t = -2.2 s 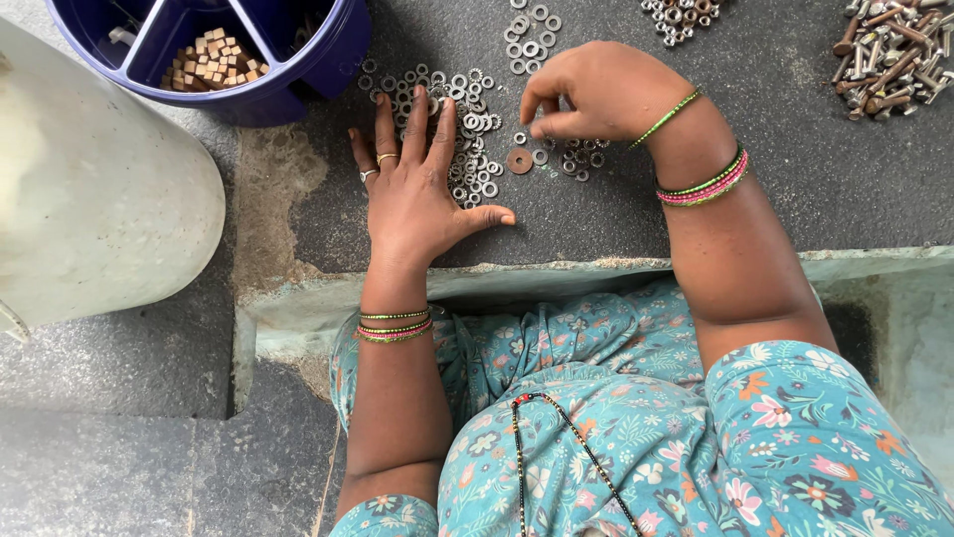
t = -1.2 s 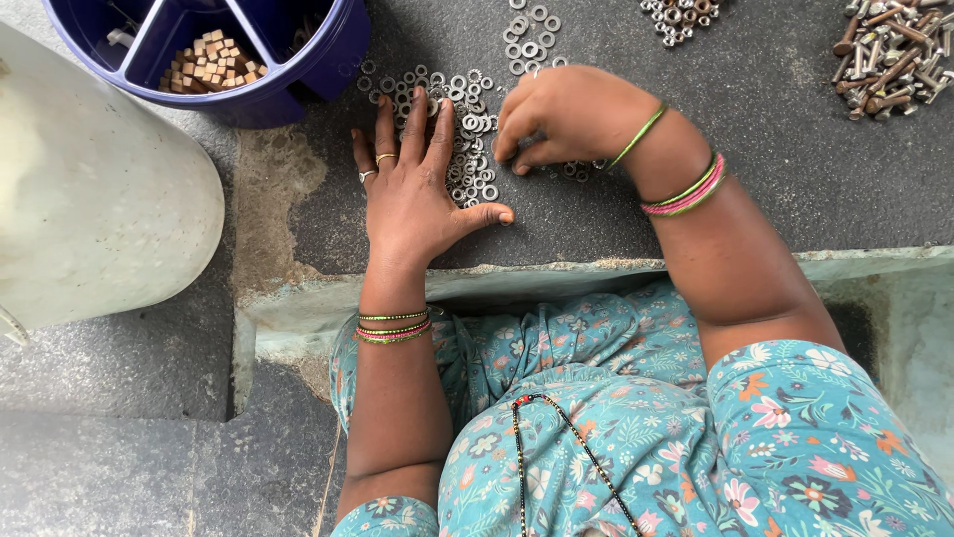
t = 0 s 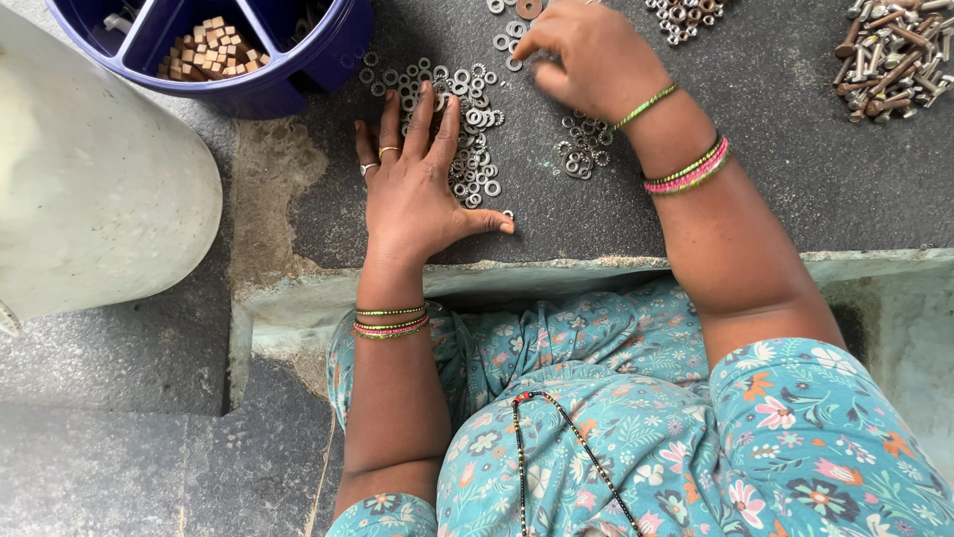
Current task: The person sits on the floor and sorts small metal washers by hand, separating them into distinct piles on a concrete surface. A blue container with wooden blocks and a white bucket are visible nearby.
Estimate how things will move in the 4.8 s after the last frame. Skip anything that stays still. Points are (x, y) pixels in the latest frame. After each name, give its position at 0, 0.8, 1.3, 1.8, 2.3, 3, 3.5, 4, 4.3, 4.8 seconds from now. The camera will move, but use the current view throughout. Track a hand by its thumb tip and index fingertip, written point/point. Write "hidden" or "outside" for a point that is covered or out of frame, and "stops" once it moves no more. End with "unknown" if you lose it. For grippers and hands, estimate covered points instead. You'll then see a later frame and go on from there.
left hand: (512, 242)/(451, 99) (496, 175)/(445, 89) (517, 210)/(446, 94) (520, 219)/(445, 96) (520, 221)/(443, 95) (521, 220)/(456, 95) (518, 225)/(481, 112) (519, 220)/(468, 103) (518, 221)/(464, 103) (476, 158)/(476, 127)
right hand: (530, 71)/(527, 63) (532, 83)/(518, 76) (520, 153)/(497, 154) (504, 165)/(489, 160) (527, 150)/(517, 139) (491, 127)/(481, 109) (533, 39)/(530, 27) (522, 137)/(517, 122) (563, 116)/(547, 116) (532, 111)/(512, 112)

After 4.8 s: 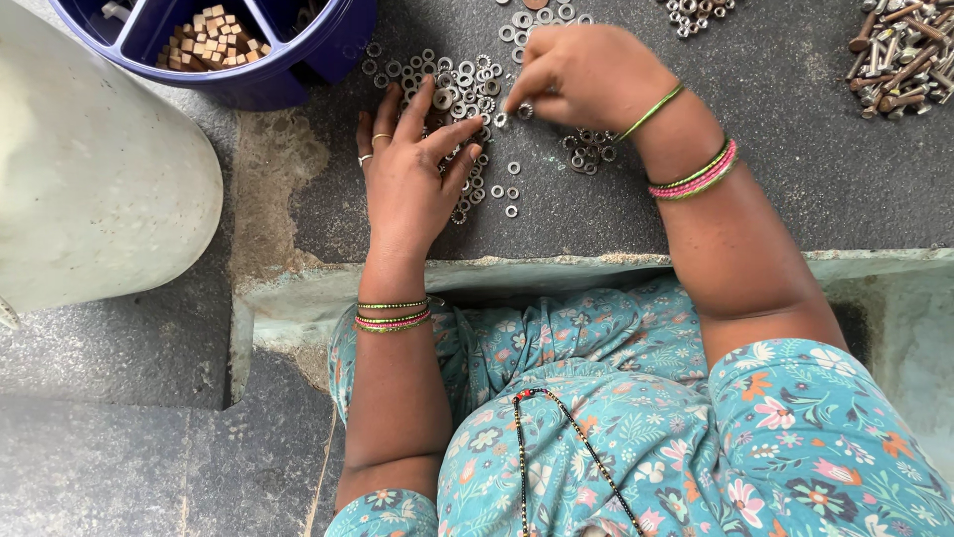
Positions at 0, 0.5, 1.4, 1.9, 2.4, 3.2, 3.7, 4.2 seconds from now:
left hand: (477, 154)/(478, 122) (461, 161)/(475, 136) (467, 181)/(486, 162) (438, 148)/(452, 125) (454, 161)/(469, 155) (444, 156)/(459, 143) (473, 171)/(477, 106) (479, 181)/(495, 117)
right hand: (534, 106)/(514, 107) (535, 139)/(516, 133) (544, 83)/(541, 49) (503, 140)/(485, 141) (541, 132)/(527, 134) (553, 86)/(533, 88) (517, 102)/(518, 94) (523, 59)/(524, 49)

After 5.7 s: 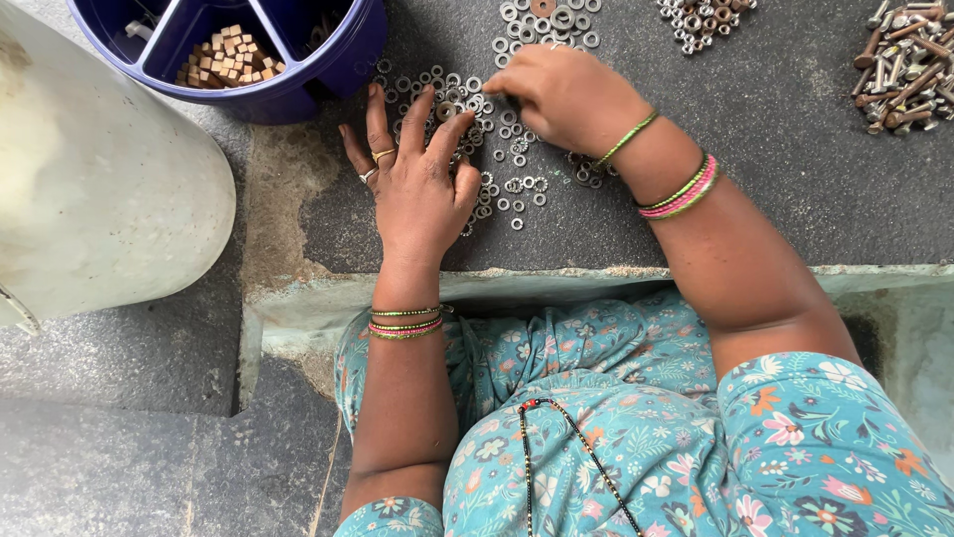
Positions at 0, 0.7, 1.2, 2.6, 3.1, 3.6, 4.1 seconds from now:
thick pale metal washer: (446, 110) (446, 110) (446, 110) (446, 110) (446, 110) (491, 119) (514, 98)
left hand: (461, 170)/(470, 123) (473, 161)/(460, 154) (482, 166)/(475, 142) (447, 152)/(431, 108) (448, 145)/(440, 116) (472, 163)/(463, 126) (474, 164)/(474, 132)
right hand: (523, 108)/(491, 91) (520, 106)/(490, 103) (522, 109)/(509, 116) (527, 94)/(487, 74) (512, 127)/(491, 128) (492, 126)/(490, 110) (517, 104)/(514, 91)

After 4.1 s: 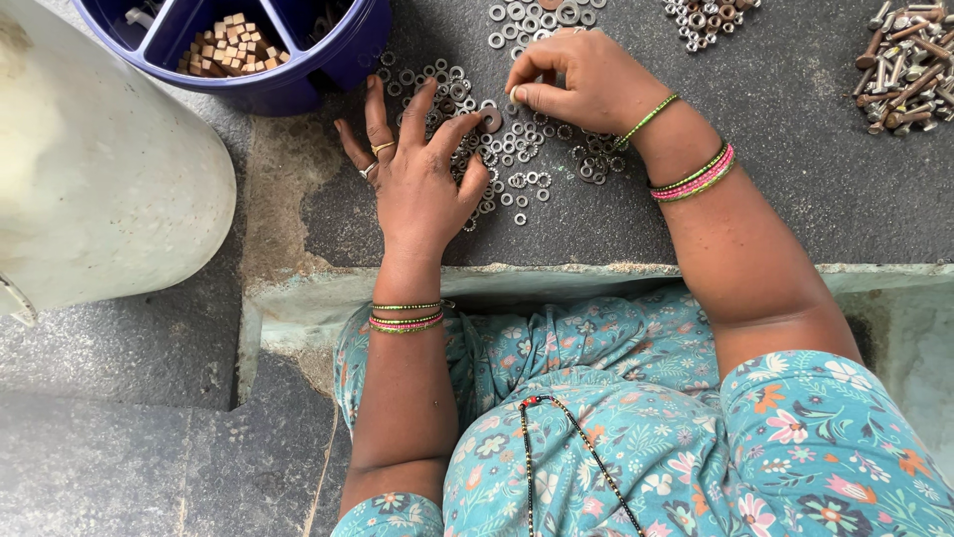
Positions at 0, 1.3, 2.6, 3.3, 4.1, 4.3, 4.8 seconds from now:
thick pale metal washer: (517, 94) (537, 36) (541, 27) hidden hidden hidden hidden
dark rusty washer: (489, 119) hidden (523, 56) (509, 27) (509, 27) (509, 27) hidden
left hand: (476, 160)/(477, 128) (453, 152)/(458, 130) (445, 152)/(454, 128) (447, 152)/(453, 120) (458, 156)/(463, 131) (456, 151)/(459, 120) (475, 149)/(446, 84)
right hand: (520, 100)/(517, 87) (536, 38)/(535, 21) (561, 60)/(540, 60) (507, 110)/(495, 113) (524, 79)/(516, 81) (533, 85)/(507, 79) (527, 67)/(490, 42)

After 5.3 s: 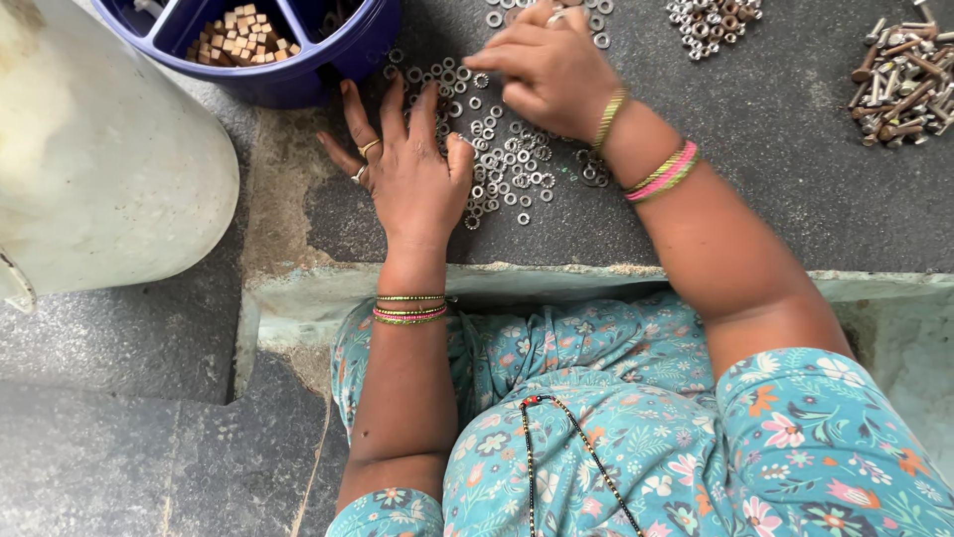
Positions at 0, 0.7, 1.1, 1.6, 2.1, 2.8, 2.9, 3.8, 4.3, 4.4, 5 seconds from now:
left hand: (452, 141)/(432, 92) (478, 158)/(473, 129) (478, 158)/(472, 126) (435, 146)/(423, 91) (425, 136)/(412, 102) (449, 144)/(454, 137) (447, 144)/(451, 140) (428, 152)/(397, 93) (400, 141)/(410, 106) (399, 143)/(408, 108) (425, 155)/(423, 93)
right hand: (513, 87)/(482, 74) (526, 62)/(501, 53) (521, 118)/(498, 117) (541, 71)/(514, 50) (501, 107)/(467, 94) (503, 112)/(471, 99) (514, 85)/(491, 75) (457, 116)/(428, 91) (527, 67)/(489, 18) (514, 96)/(477, 42) (476, 153)/(447, 100)

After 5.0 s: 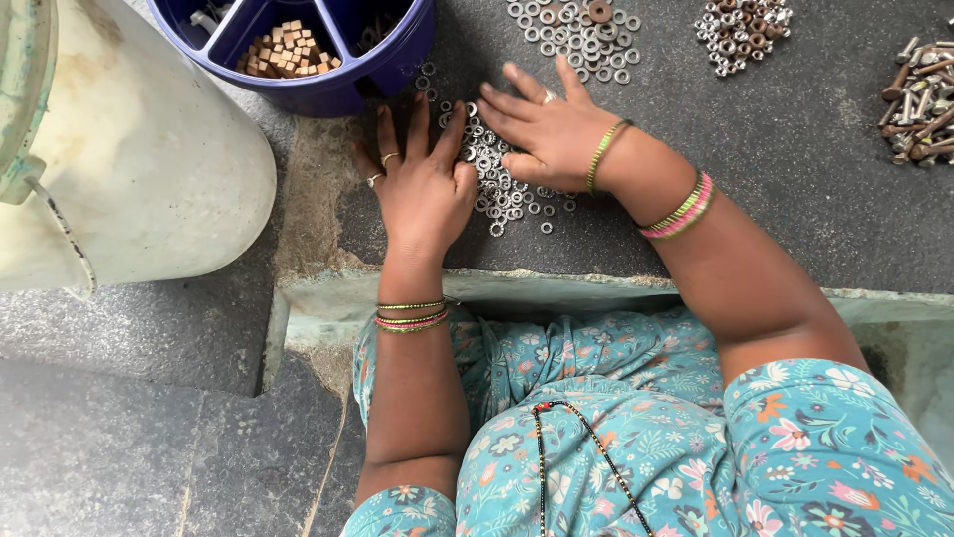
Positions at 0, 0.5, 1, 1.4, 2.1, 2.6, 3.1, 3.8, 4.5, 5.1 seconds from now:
dark rusty washer: hidden hidden hidden hidden (422, 142) (422, 142) (426, 138) (455, 119) (484, 101) (509, 80)
left hand: (460, 163)/(461, 105) (438, 153)/(439, 119) (441, 153)/(440, 118) (441, 151)/(445, 131) (409, 153)/(416, 117) (417, 155)/(424, 115) (431, 153)/(418, 127) (436, 128)/(428, 117) (463, 173)/(442, 148) (432, 137)/(439, 124)
right hand: (508, 164)/(483, 112) (527, 97)/(503, 71) (519, 123)/(494, 110) (505, 120)/(488, 97) (490, 138)/(458, 108) (501, 131)/(465, 102) (545, 73)/(515, 52) (508, 137)/(467, 86) (534, 100)/(499, 89) (536, 86)/(501, 58)

